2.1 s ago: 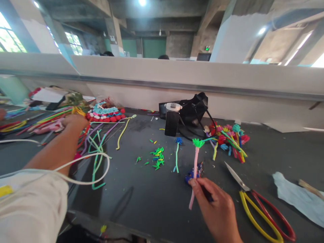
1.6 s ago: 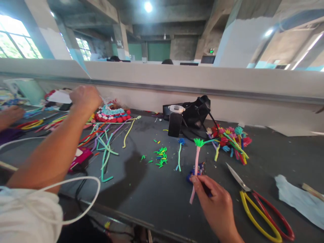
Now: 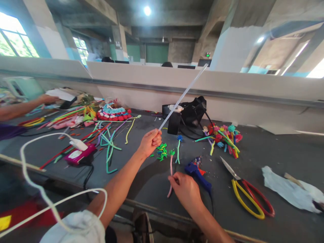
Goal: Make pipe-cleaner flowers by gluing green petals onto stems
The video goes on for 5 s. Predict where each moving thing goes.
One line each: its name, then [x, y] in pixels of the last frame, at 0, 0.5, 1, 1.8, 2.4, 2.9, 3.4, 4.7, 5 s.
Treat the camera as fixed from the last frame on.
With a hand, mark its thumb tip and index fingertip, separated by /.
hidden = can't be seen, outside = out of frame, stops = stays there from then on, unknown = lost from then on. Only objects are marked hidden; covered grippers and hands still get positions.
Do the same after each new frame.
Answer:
long translucent glue stick: [181, 98] [200, 121] [222, 164] [220, 182] [205, 206] [189, 214] [184, 193] [219, 164] [208, 168]
left hand: [159, 130]/[161, 134] [165, 135]/[167, 140] [185, 157]/[183, 159] [185, 157]/[184, 156] [162, 163]/[163, 166] [181, 196]/[181, 202] [147, 158]/[165, 157] [158, 123]/[161, 128] [170, 133]/[170, 138]
right hand: [171, 177]/[173, 186] [170, 175]/[173, 185] [195, 155]/[193, 157] [253, 169]/[241, 162] [217, 215]/[215, 235] [196, 221]/[193, 241] [193, 211]/[196, 224] [210, 173]/[215, 175] [203, 182]/[209, 183]

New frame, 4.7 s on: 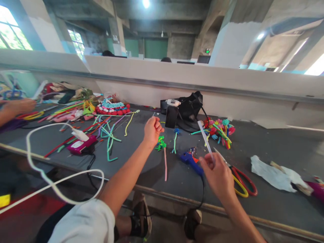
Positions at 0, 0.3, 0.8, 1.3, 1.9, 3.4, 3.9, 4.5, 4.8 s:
long translucent glue stick: [210, 151] [200, 157] [213, 153] [201, 153] [206, 150] [201, 158] [197, 157] stops
blue hot glue gun: [190, 160] [191, 160] [196, 148] [183, 139] [170, 130] [175, 132] [180, 135] [183, 137] [183, 138]
left hand: [155, 115]/[157, 120] [166, 124]/[166, 129] [176, 134]/[174, 139] [180, 144]/[191, 143] [171, 131]/[176, 135] [176, 137]/[177, 140] [181, 143]/[179, 148] [182, 145]/[182, 150] [183, 146]/[182, 152]
right hand: [201, 158]/[206, 161] [195, 169]/[201, 169] [201, 158]/[211, 167] [190, 151]/[198, 162] [205, 156]/[203, 154] [202, 164]/[196, 162] [198, 163]/[194, 162] [198, 162]/[192, 162] [198, 162]/[192, 162]

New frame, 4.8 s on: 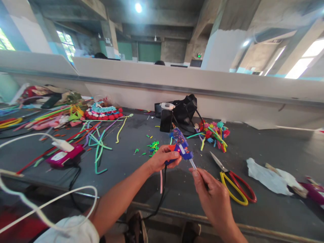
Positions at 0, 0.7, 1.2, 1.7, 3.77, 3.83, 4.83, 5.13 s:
pink pipe-cleaner flower with green petals: [161, 176] [161, 176] [161, 176] [161, 176] [160, 144] stops
long translucent glue stick: [194, 167] [194, 166] [211, 180] [220, 192] hidden hidden [235, 180] [235, 179]
blue hot glue gun: [180, 145] [179, 145] [173, 138] [181, 148] hidden hidden [189, 151] [189, 151]
left hand: [179, 155]/[178, 161] [180, 155]/[178, 161] [171, 139]/[175, 147] [179, 150]/[183, 153] [165, 139]/[165, 142] [165, 140]/[165, 142] [169, 144]/[165, 147] [169, 144]/[165, 147]
right hand: [197, 173]/[189, 172] [195, 172]/[190, 172] [182, 182]/[181, 170] [182, 166]/[181, 157] unknown

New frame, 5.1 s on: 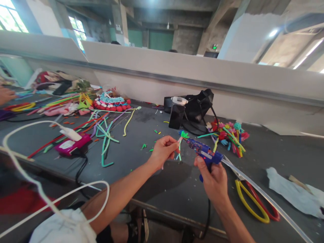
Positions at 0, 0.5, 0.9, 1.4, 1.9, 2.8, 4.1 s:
pink pipe-cleaner flower with green petals: [178, 143] [177, 143] [177, 142] [177, 142] [176, 142] [166, 139] [162, 139]
long translucent glue stick: [266, 196] [265, 195] [264, 194] [264, 193] [262, 192] [236, 169] [245, 180]
blue hot glue gun: [205, 153] [205, 153] [204, 153] [203, 153] [203, 153] [196, 163] [208, 172]
left hand: [181, 143]/[177, 146] [181, 144]/[177, 147] [180, 144]/[176, 147] [180, 144]/[176, 147] [180, 143]/[176, 147] [170, 135]/[167, 139] [166, 133]/[164, 136]
right hand: [199, 159]/[196, 162] [199, 157]/[197, 159] [198, 158]/[196, 162] [198, 157]/[197, 161] [197, 157]/[196, 160] [192, 168]/[192, 170] [214, 172]/[214, 183]

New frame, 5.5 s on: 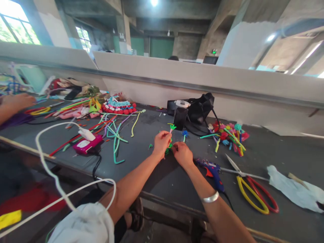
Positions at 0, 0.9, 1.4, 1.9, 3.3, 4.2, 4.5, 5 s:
pink pipe-cleaner flower with green petals: [169, 136] [172, 145] [171, 151] [179, 152] [182, 155] stops
small green petal: hidden [178, 152] [177, 156] [188, 151] [187, 152] [187, 153] [187, 154] hidden
left hand: [172, 135]/[171, 137] [177, 146]/[175, 151] [179, 152]/[176, 158] [180, 149]/[180, 156] [179, 158]/[183, 162] [180, 158]/[185, 161] [180, 159]/[184, 162] [181, 156]/[183, 160]
right hand: [174, 149]/[173, 148] [179, 153]/[178, 152] [177, 157]/[176, 158] [191, 151]/[190, 152] [191, 153]/[189, 155] [191, 155]/[190, 156] [191, 155]/[189, 156] [196, 150]/[193, 149]

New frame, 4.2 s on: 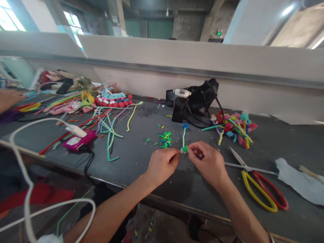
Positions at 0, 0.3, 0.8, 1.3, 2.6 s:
pink pipe-cleaner flower with green petals: [182, 151] [182, 151] [181, 149] [174, 143] [162, 138]
left hand: [178, 155]/[183, 158] [178, 155]/[182, 159] [179, 152]/[182, 156] [175, 146]/[175, 153] [165, 139]/[165, 144]
right hand: [191, 150]/[189, 152] [191, 150]/[189, 151] [196, 146]/[192, 145] [205, 143]/[201, 152] [174, 149]/[172, 153]

